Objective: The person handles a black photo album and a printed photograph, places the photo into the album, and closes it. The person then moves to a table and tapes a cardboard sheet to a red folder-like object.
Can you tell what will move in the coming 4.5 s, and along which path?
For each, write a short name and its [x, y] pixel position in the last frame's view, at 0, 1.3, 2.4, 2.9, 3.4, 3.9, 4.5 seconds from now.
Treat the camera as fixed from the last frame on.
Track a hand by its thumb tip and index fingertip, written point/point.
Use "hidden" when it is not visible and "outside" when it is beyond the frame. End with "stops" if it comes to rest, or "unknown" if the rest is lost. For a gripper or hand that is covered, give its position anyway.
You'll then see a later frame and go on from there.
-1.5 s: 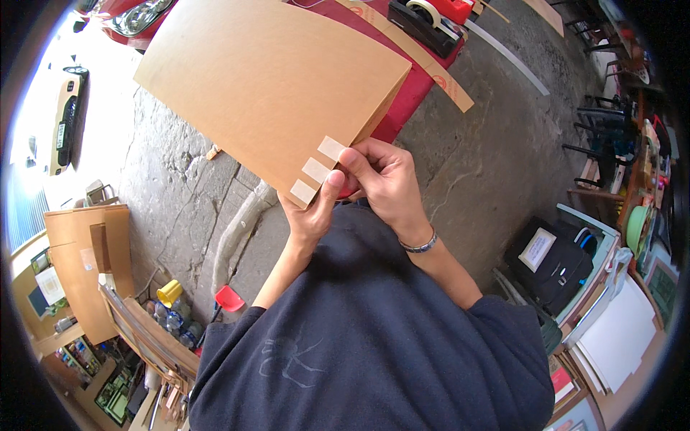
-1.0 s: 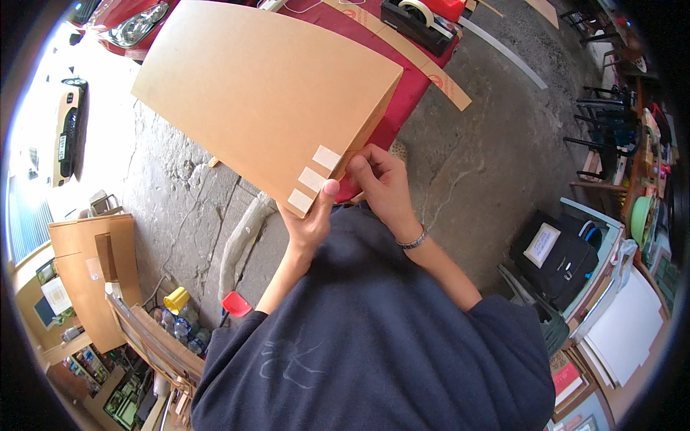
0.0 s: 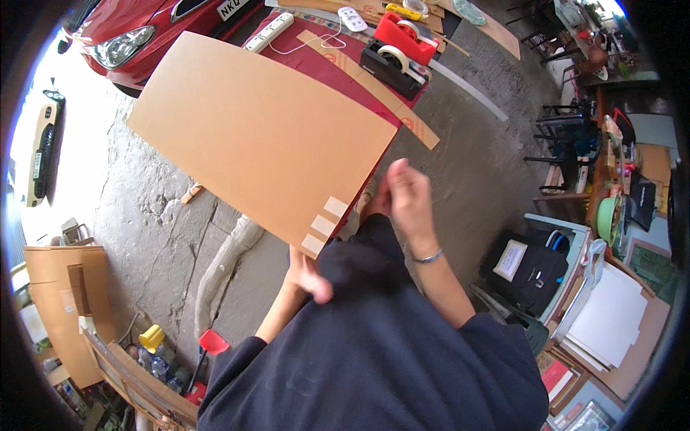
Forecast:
folded brown cardboard sheet: [264, 135] [247, 151] [261, 153] [268, 148] [263, 158] stops
piece of masking tape: hidden [421, 112] [407, 134] [412, 99] [406, 103] [401, 110] [398, 111]
left hand: [319, 276]/[313, 221] [362, 151]/[370, 142] [343, 174]/[339, 158] [308, 243]/[311, 214] [315, 251]/[316, 221] stops
right hand: [392, 163]/[383, 191] [425, 119]/[421, 110] [410, 132]/[422, 123] [406, 111]/[398, 104] [396, 120]/[392, 113] [391, 124]/[391, 115] [390, 124]/[390, 117]

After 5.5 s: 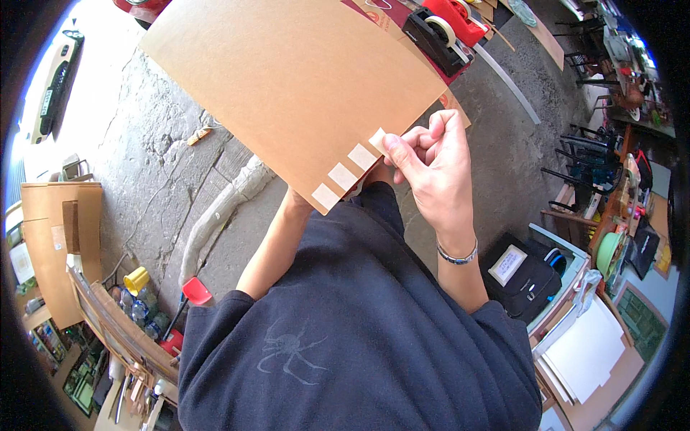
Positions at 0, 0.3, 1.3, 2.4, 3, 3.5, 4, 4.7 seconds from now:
folded brown cardboard sheet: [293, 83] [294, 84] [304, 87] [302, 88] [298, 87] [297, 84] [290, 80] [265, 92]
piece of masking tape: [379, 140] [378, 138] [372, 143] [364, 143] [363, 144] [374, 142] [366, 136] [326, 173]
left hand: [304, 156]/[331, 132] [309, 156]/[335, 132] [315, 155]/[341, 140] [314, 153]/[339, 134] [312, 153]/[338, 134] [318, 150]/[343, 130] [297, 154]/[323, 132] [241, 191]/[245, 176]
right hand: [390, 135]/[426, 131] [387, 132]/[425, 132] [384, 152]/[380, 158] [380, 147]/[382, 156] [366, 154]/[381, 152] [377, 130]/[423, 126] [429, 138]/[443, 135] [474, 54]/[474, 56]

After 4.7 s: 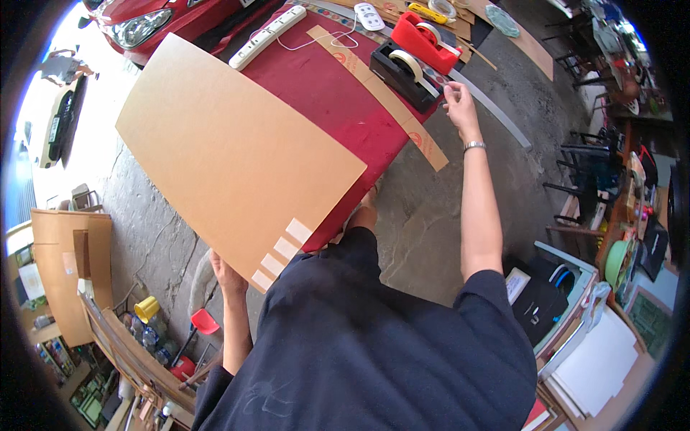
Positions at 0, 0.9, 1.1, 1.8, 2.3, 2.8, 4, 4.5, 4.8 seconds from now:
folded brown cardboard sheet: [237, 156] [243, 163] [249, 157] [229, 159] [227, 162] [231, 161] [273, 197] [273, 191] [271, 190]
piece of masking tape: [299, 230] [313, 236] [331, 224] [313, 219] [318, 217] [307, 222] [296, 238] [297, 231] [298, 231]
piece of masking tape: hidden [452, 127] [432, 153] [321, 208] [321, 203] [317, 203] [299, 221] [302, 214] [302, 214]
left hand: [223, 250]/[227, 235] [231, 263]/[250, 255] [274, 285]/[289, 286] [240, 280]/[247, 232] [259, 267]/[244, 224] [230, 306]/[195, 271] [352, 182]/[343, 172] [349, 172]/[344, 165] [354, 172]/[346, 166]
right hand: [446, 86]/[448, 87] [453, 129]/[455, 134] [430, 156]/[429, 156] [330, 205]/[363, 200] [325, 201]/[364, 198] [320, 212]/[341, 216] [316, 232]/[322, 233] [320, 222]/[323, 225] [319, 220]/[322, 225]

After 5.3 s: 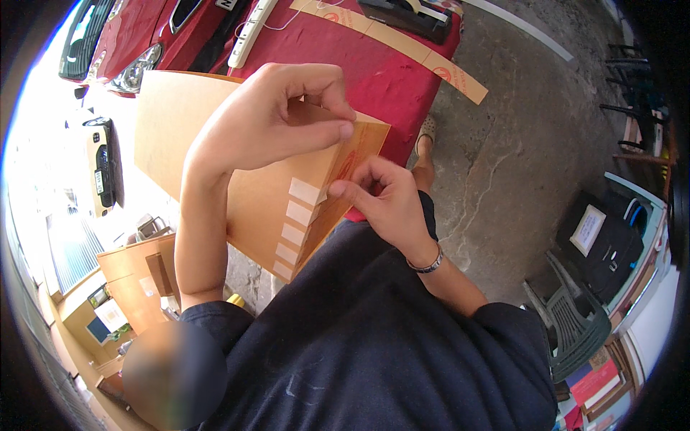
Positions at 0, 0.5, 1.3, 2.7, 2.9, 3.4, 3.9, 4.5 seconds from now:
folded brown cardboard sheet: [259, 176] [258, 179] [243, 177] [219, 127] [203, 148] [212, 161] [216, 159] [226, 162]
piece of masking tape: [298, 213] [304, 216] [305, 220] [294, 206] [296, 218] [317, 211] [324, 211] [308, 214]
piece of masking tape: [304, 192] [310, 195] hidden [301, 189] [302, 198] [324, 191] [329, 189] [315, 191]
piece of masking tape: hidden hidden hidden [480, 26] [433, 87] [333, 170] stops
left hand: [343, 132]/[331, 125] [348, 136]/[334, 127] [353, 134]/[342, 124] [343, 130]/[342, 123] [347, 134]/[343, 122] [359, 129]/[352, 120] [365, 128]/[359, 118] [350, 128]/[346, 120]
right hand: [331, 191]/[351, 181] [323, 204]/[388, 111] [303, 184]/[383, 86] [480, 32]/[478, 30] [443, 85]/[438, 68] [344, 161]/[383, 144] [330, 152]/[383, 136] [347, 171]/[348, 182]

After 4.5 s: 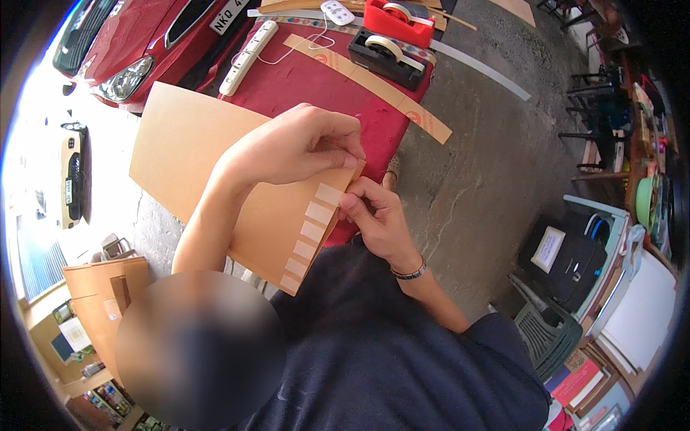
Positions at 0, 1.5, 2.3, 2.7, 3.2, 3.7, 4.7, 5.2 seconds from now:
folded brown cardboard sheet: [243, 181] [250, 190] [250, 159] [243, 143] [237, 154] [227, 172] [243, 179] [261, 175]
piece of masking tape: hidden hidden hidden [408, 60] [437, 75] [343, 178] [341, 182] [333, 184]
left hand: [352, 163]/[349, 156] [342, 162]/[340, 156] [343, 163]/[342, 158] [340, 162]/[353, 158] [343, 162]/[354, 158] [339, 158]/[355, 156] [334, 175]/[350, 155] [336, 175]/[347, 162]
right hand: [344, 197]/[342, 207] [327, 196]/[344, 154] [437, 69]/[440, 64] [413, 63]/[414, 68] [441, 83]/[437, 81] [353, 173]/[386, 159] [349, 185]/[353, 189] [345, 188]/[351, 191]

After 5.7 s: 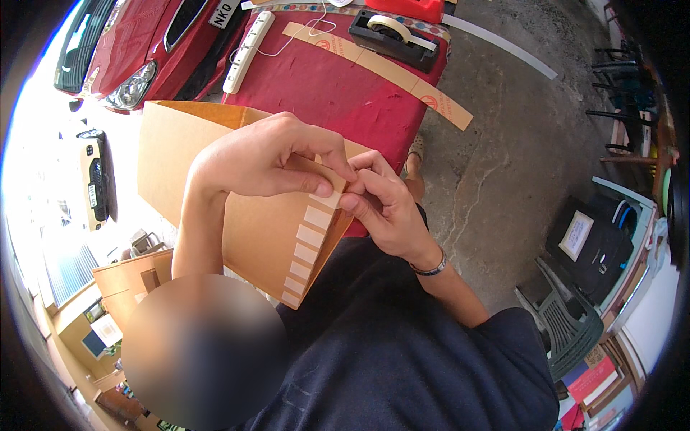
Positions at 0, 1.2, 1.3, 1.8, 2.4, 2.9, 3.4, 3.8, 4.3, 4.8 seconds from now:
folded brown cardboard sheet: [248, 200] [239, 200] [240, 200] [231, 183] [228, 171] [218, 190] [215, 197] [221, 194] [229, 194] [241, 188]
piece of masking tape: hidden hidden hidden hidden [436, 46] [398, 146] [341, 181] [344, 184] [341, 186] [336, 189]
left hand: [328, 194]/[341, 178] [324, 191]/[330, 178] [323, 190]/[330, 178] [319, 202]/[339, 176] [313, 196]/[340, 179] [324, 190]/[337, 159] [332, 187]/[320, 170] [330, 174]/[317, 164] [338, 179]/[333, 170] [335, 183]/[333, 173]
right hand: [341, 202]/[351, 201] [328, 203]/[335, 173] [325, 205]/[332, 174] [445, 65]/[441, 64] [443, 49]/[443, 52] [402, 139]/[418, 110] [347, 172]/[378, 159] [350, 183]/[370, 181] [351, 184]/[359, 186] [345, 197]/[354, 176]

